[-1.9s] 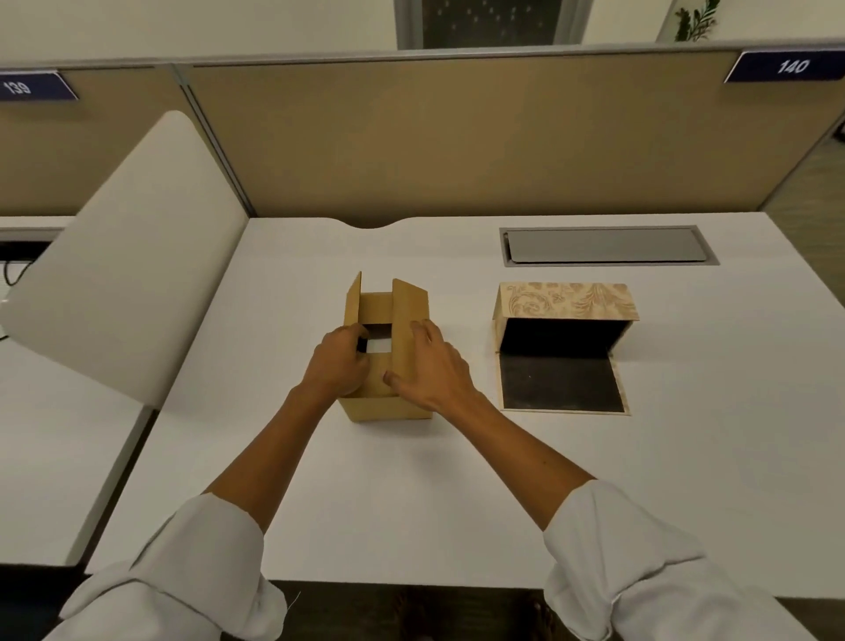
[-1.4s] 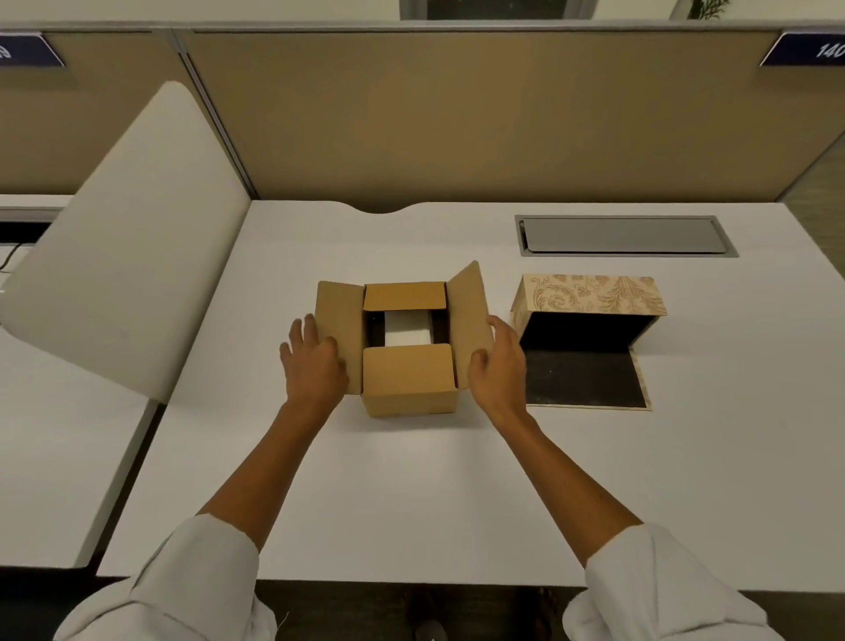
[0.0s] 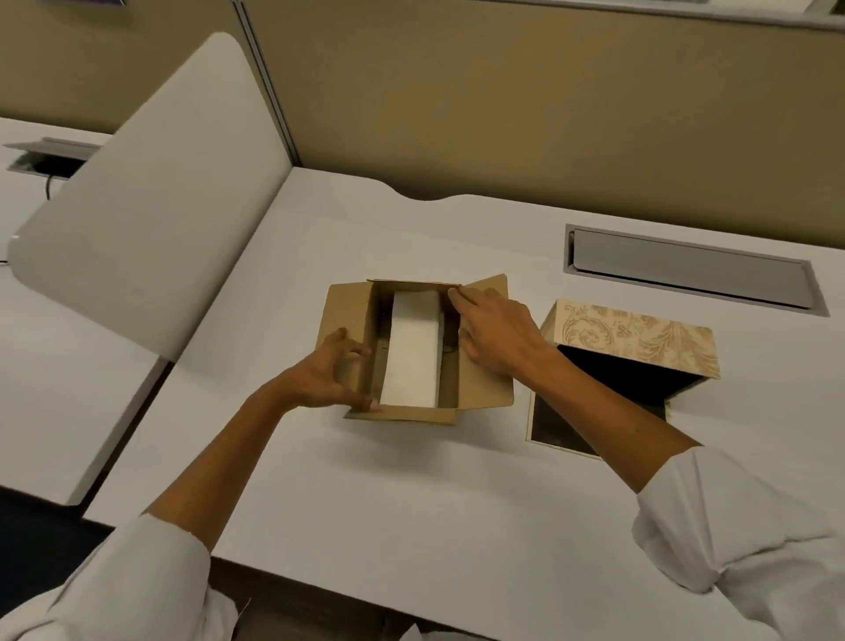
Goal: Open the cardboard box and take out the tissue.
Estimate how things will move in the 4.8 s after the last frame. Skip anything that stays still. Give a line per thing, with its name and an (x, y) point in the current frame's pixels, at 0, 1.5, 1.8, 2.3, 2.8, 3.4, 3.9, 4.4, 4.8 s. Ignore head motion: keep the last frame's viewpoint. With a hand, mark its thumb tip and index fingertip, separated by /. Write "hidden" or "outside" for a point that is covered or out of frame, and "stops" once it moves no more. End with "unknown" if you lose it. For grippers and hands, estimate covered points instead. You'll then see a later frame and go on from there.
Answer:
stack of white tissues: (413, 349) (418, 350) (418, 351) (413, 356) (409, 355) (394, 341) (374, 320) (405, 323) (441, 341)
left hand: (379, 404)/(370, 357) (414, 374)/(402, 358) (413, 377)/(400, 356) (417, 373)/(413, 359) (416, 372)/(410, 350) (394, 309)/(405, 328) (344, 268)/(377, 293) (370, 354)/(387, 348) (376, 345)/(380, 329)
right hand: (464, 326)/(456, 291) (417, 331)/(430, 344) (418, 334)/(434, 341) (411, 334)/(422, 347) (406, 330)/(413, 342) (396, 309)/(409, 326) (383, 286)/(402, 303) (420, 303)/(440, 306) (493, 341)/(520, 330)

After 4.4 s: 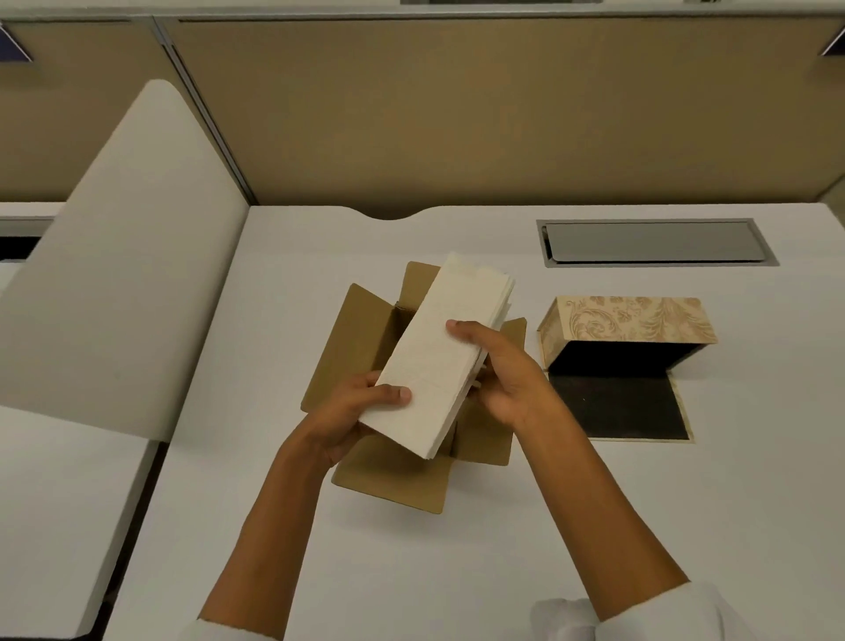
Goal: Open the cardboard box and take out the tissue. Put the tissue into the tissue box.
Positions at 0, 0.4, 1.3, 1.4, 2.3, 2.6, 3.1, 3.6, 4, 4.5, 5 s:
stack of white tissues: (437, 355) (478, 365) (665, 463) (660, 467) (637, 468) (642, 429) (632, 388) (631, 392) (630, 392) (659, 391) (637, 392)
beige floral tissue box: (623, 354) (623, 354) (623, 354) (623, 354) (623, 354) (623, 354) (623, 354) (623, 354) (623, 354) (627, 336) (628, 342)
left hand: (410, 396)/(414, 382) (411, 384)/(404, 365) (642, 503)/(604, 427) (635, 504)/(599, 440) (605, 495)/(578, 446) (581, 435)/(573, 417) (582, 389)/(563, 391) (583, 387)/(560, 392) (584, 386)/(551, 388) (660, 421)/(646, 395) (651, 462)/(638, 393)
right hand: (444, 331)/(459, 329) (528, 356)/(543, 337) (709, 506)/(699, 434) (701, 505)/(693, 442) (680, 499)/(680, 442) (708, 450)/(693, 419) (689, 394)/(679, 391) (687, 400)/(681, 399) (692, 391)/(699, 384) (633, 322)/(632, 290) (652, 331)/(641, 313)

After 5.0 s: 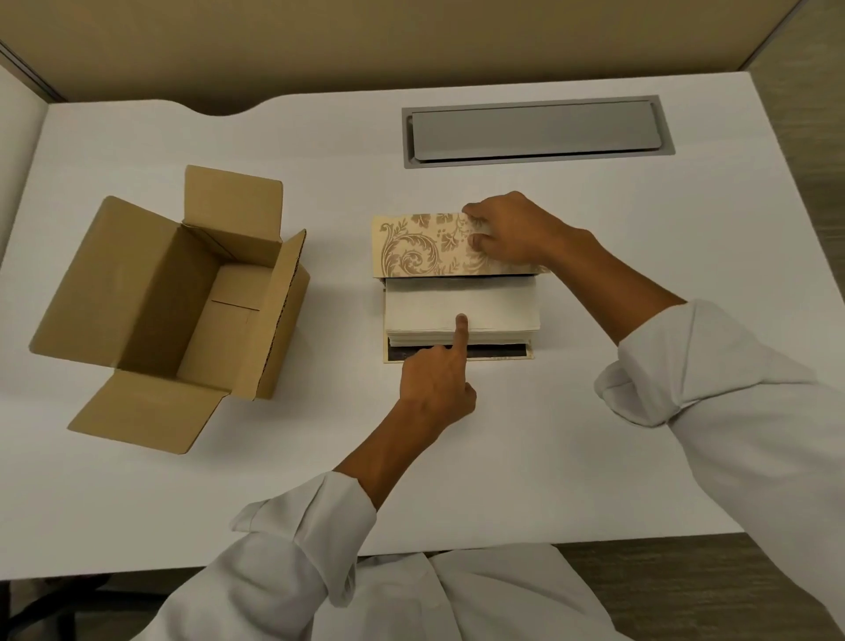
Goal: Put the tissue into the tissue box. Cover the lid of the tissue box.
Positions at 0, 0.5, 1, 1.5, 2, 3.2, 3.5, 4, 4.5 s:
stack of white tissues: (461, 309) (461, 314) (460, 311) (460, 315) (458, 327) (451, 333) (451, 333) hidden hidden
beige floral tissue box: (456, 252) (460, 259) (460, 247) (459, 254) (460, 278) (459, 286) (460, 286) (458, 289) (455, 294)
left hand: (469, 382)/(460, 310) (472, 390)/(459, 317) (510, 342)/(512, 295) (497, 342)/(504, 294) (495, 332)/(501, 308) (492, 339)/(492, 319) (497, 341)/(492, 323) (468, 320)/(447, 282) (452, 346)/(441, 287)
right hand: (471, 237)/(469, 217) (491, 237)/(469, 218) (494, 214)/(466, 201) (489, 223)/(466, 209) (493, 257)/(468, 245) (447, 294)/(457, 291) (435, 281)/(438, 290) (401, 258)/(428, 284) (404, 254)/(443, 293)

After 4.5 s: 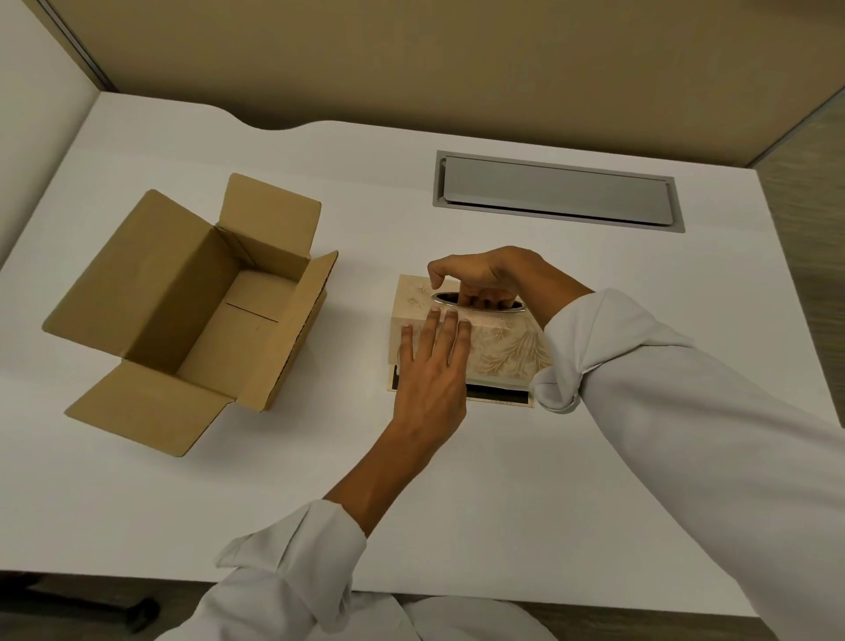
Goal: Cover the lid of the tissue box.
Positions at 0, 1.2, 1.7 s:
beige floral tissue box: (470, 334) (471, 352) (471, 354)
left hand: (460, 385)/(459, 326) (440, 454)/(444, 398) (444, 445)/(446, 396)
right hand: (429, 289)/(458, 331) (432, 364)/(454, 345) (483, 381)/(501, 346)

